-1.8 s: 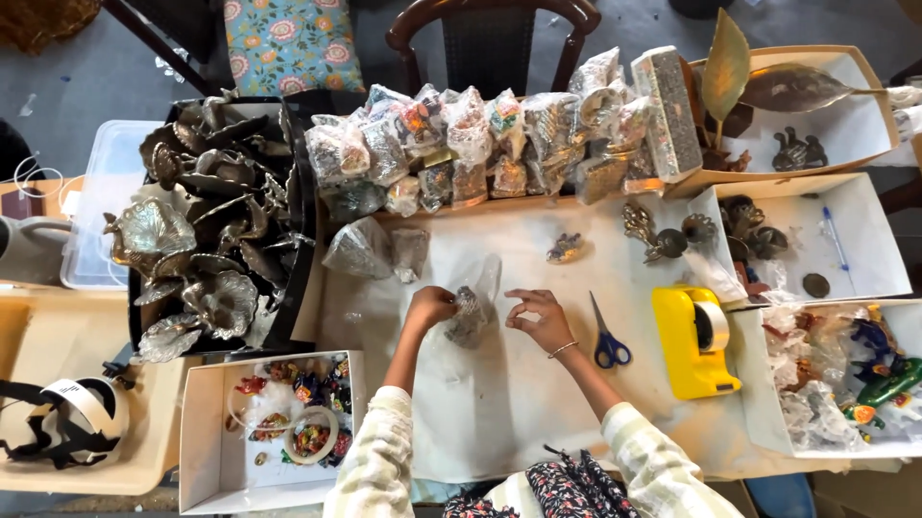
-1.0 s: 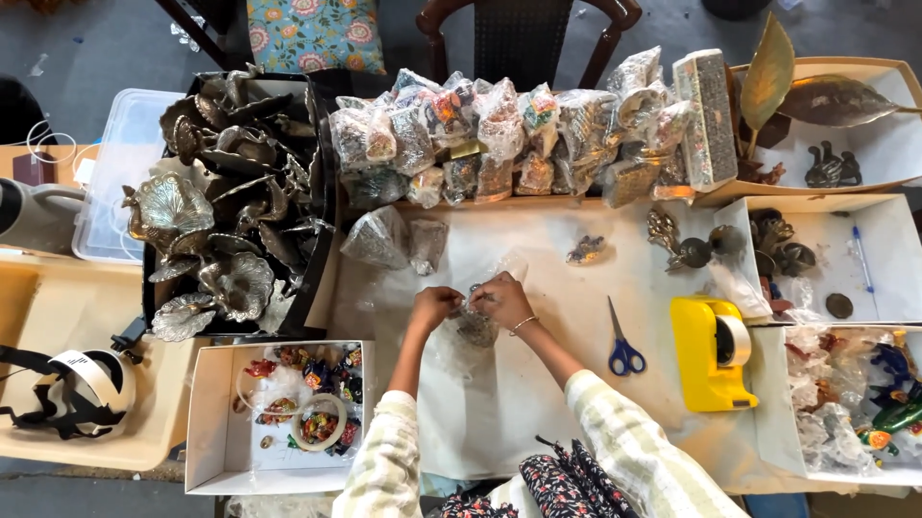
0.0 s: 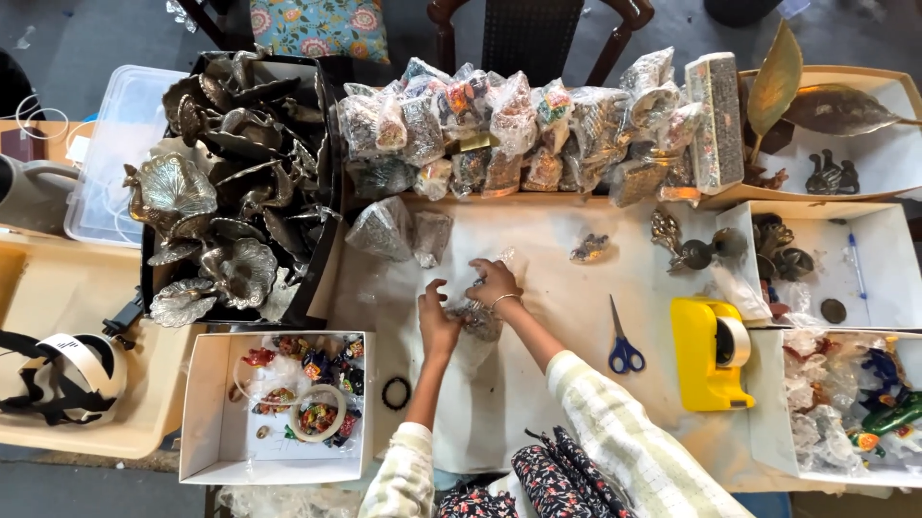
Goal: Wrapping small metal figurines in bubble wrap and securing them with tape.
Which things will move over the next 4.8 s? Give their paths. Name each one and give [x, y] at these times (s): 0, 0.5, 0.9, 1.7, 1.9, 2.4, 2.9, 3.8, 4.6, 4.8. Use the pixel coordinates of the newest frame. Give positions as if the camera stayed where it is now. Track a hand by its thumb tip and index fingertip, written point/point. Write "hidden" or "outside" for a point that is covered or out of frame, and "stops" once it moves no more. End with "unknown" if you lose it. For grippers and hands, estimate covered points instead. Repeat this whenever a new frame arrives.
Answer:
metal figurine in clear plastic wrap: [480, 317] [490, 308] [484, 313] [509, 300] [514, 316] [523, 321] [522, 340] [527, 343] stops
left hand: [471, 322]/[445, 284] [471, 326]/[446, 294] [452, 353]/[439, 341] [474, 322]/[514, 331] [507, 364]/[518, 362] [501, 337]/[490, 330] [519, 368]/[503, 334] [522, 355]/[508, 344] [521, 313]/[523, 320] [522, 322]/[525, 325]
right hand: [469, 296]/[470, 262] [518, 273]/[516, 267] [510, 310]/[516, 296] [517, 305]/[500, 294] [527, 339]/[511, 330] [547, 293]/[546, 287] [574, 288]/[575, 278] [531, 329]/[528, 312] [536, 311]/[531, 294] [553, 313]/[545, 298]

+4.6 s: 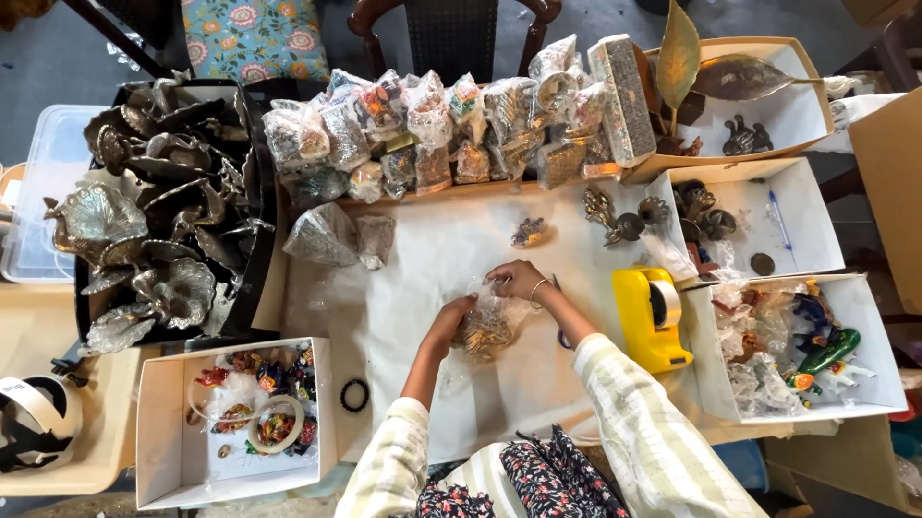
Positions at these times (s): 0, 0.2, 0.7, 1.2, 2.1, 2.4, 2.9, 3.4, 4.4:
metal figurine in clear plastic wrap: [486, 327] [483, 330] [484, 330] [487, 327] [487, 325] [485, 326] [485, 323] [463, 313] [467, 302]
left hand: [475, 297]/[480, 304] [475, 304]/[480, 308] [487, 302]/[488, 303] [481, 307]/[477, 304] [481, 309]/[475, 295] [482, 308]/[479, 298] [480, 311]/[471, 296] [455, 305]/[447, 294] [468, 327]/[464, 304]
right hand: [492, 294]/[487, 279] [506, 293]/[498, 280] [513, 282]/[510, 276] [514, 285]/[506, 274] [513, 285]/[511, 276] [505, 282]/[510, 271] [500, 282]/[500, 276] [473, 317]/[472, 314] [590, 315]/[593, 295]

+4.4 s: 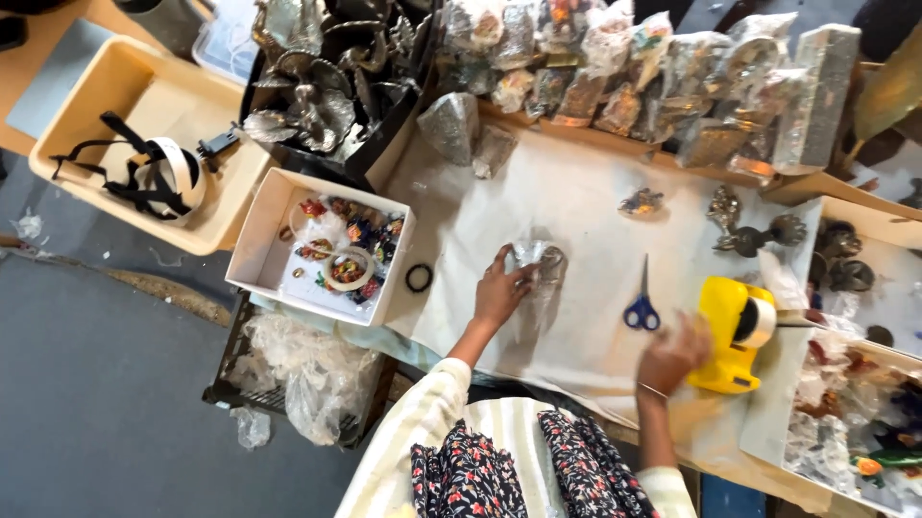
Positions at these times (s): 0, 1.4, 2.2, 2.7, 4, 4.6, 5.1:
left hand: [529, 288]/[535, 265] [512, 297]/[516, 270] [527, 310]/[523, 276] [515, 312]/[520, 264] [521, 295]/[521, 276] [511, 294]/[529, 280] [519, 296]/[534, 283]
right hand: [657, 330]/[670, 312] [721, 383]/[711, 381] [681, 419]/[684, 416] [534, 280]/[550, 258] [551, 298]/[559, 284] [576, 297]/[555, 281] [555, 294]/[552, 291]

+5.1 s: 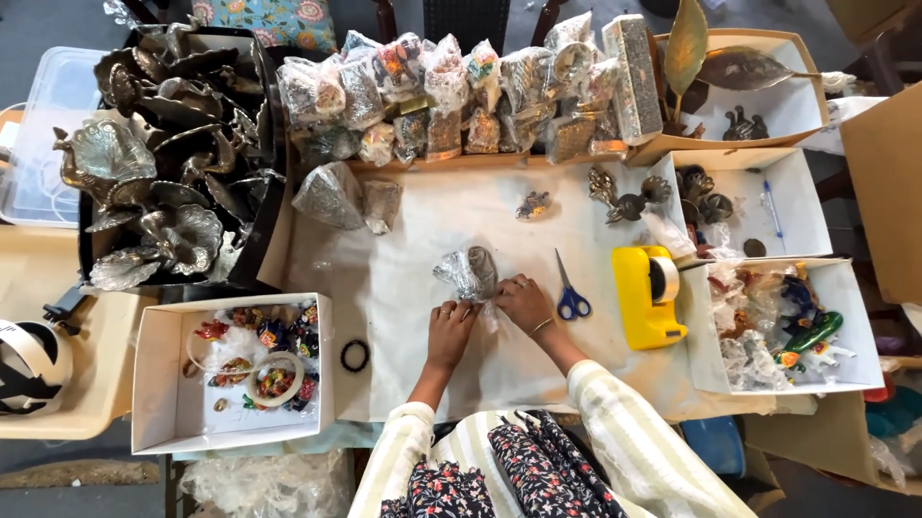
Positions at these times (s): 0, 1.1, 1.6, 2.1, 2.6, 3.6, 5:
left hand: [470, 320]/[478, 303] [486, 314]/[481, 300] [481, 301]/[476, 295] [477, 284]/[470, 279] [473, 289]/[421, 268] [465, 286]/[409, 266] [470, 290]/[406, 277]
right hand: [501, 305]/[497, 303] [493, 307]/[493, 303] [496, 297]/[491, 290] [501, 279]/[509, 275] [686, 315]/[689, 314] [671, 327]/[671, 329] [478, 281]/[479, 264]

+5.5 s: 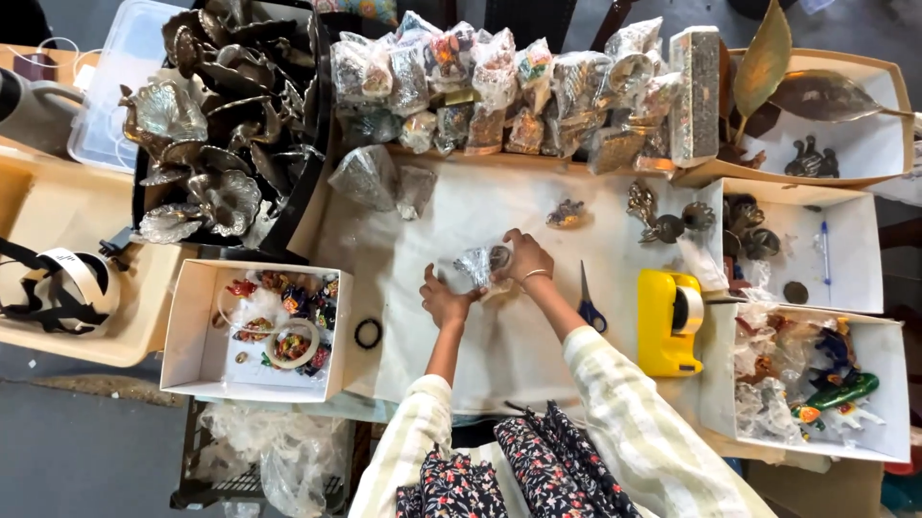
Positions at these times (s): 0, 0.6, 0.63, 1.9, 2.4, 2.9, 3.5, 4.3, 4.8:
metal figurine in clear plastic wrap: [483, 266] [489, 270] [490, 271] [536, 301] [541, 299] [454, 294] [502, 295] [358, 234] [348, 217]
left hand: [486, 293]/[427, 266] [494, 292]/[471, 274] [496, 292]/[473, 271] [488, 342]/[494, 337] [502, 344]/[507, 339] [446, 294]/[455, 308] [388, 249]/[385, 255] [216, 339]/[186, 330] [412, 222]/[428, 193]
right hand: [495, 276]/[511, 238] [531, 284]/[527, 285] [536, 286]/[527, 287] [537, 303]/[534, 292] [550, 296]/[545, 289] [470, 293]/[473, 291] [501, 305]/[523, 312] [363, 265]/[386, 225] [493, 317]/[490, 307]

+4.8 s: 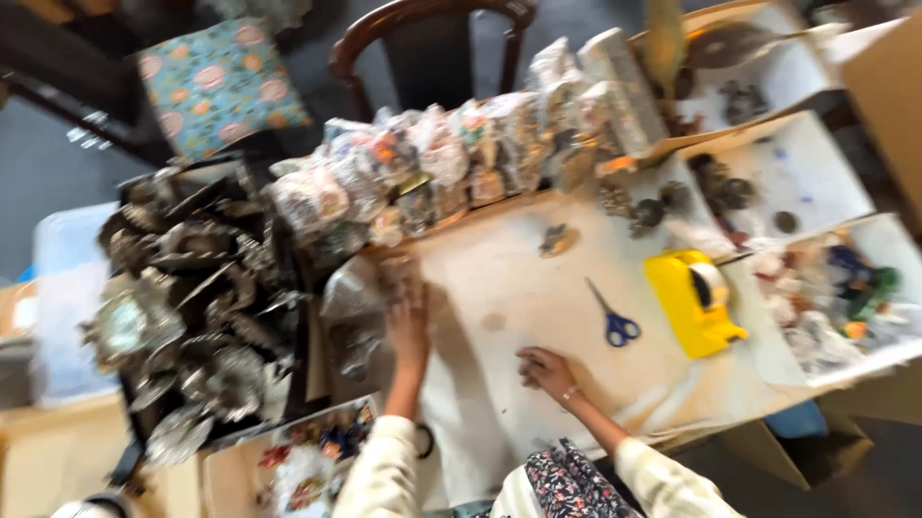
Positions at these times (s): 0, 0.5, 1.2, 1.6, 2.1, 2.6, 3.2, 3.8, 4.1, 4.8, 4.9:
small colourful wrapped figurine: [556, 239] [556, 239] [544, 230] [447, 285] [390, 310] stops
small bubble-wrapped brown packet: [401, 275] [391, 256] [383, 247] stops
blue-handled scissors: [614, 319] [614, 319] [614, 319] [614, 319] [614, 319] [614, 319] [648, 334] stops
yellow tape dispenser: [694, 302] [694, 302] [694, 302] [694, 302] [694, 302] [672, 281] [665, 285] stops
brass peacock figurine: [630, 207] [630, 207] [630, 207] [630, 207] [630, 207] [630, 207] [630, 207] [607, 204] [617, 261] [622, 314] [622, 314]
crumpled white plastic piece: [694, 235] [694, 235] [694, 235] [694, 235] [694, 235] [694, 235] [647, 219] [665, 227] [713, 236] [740, 210] [740, 210]
left hand: [415, 316]/[418, 284] [392, 271]/[394, 251] [536, 244]/[533, 216] [451, 292]/[441, 296] [439, 343]/[420, 326] [559, 331]/[539, 311] [629, 339]/[627, 327] [584, 237]/[573, 231] [577, 292]/[573, 284] [543, 350]/[535, 321] [532, 371]/[493, 331]
right hand: [526, 365]/[518, 356] [592, 354]/[583, 351] [575, 350]/[568, 346] [578, 343]/[570, 342] [567, 347]/[558, 345] [645, 259]/[641, 247] [662, 222]/[658, 217] [680, 225]/[681, 222] [728, 205]/[724, 199] [748, 222]/[712, 202] [736, 237]/[695, 206]

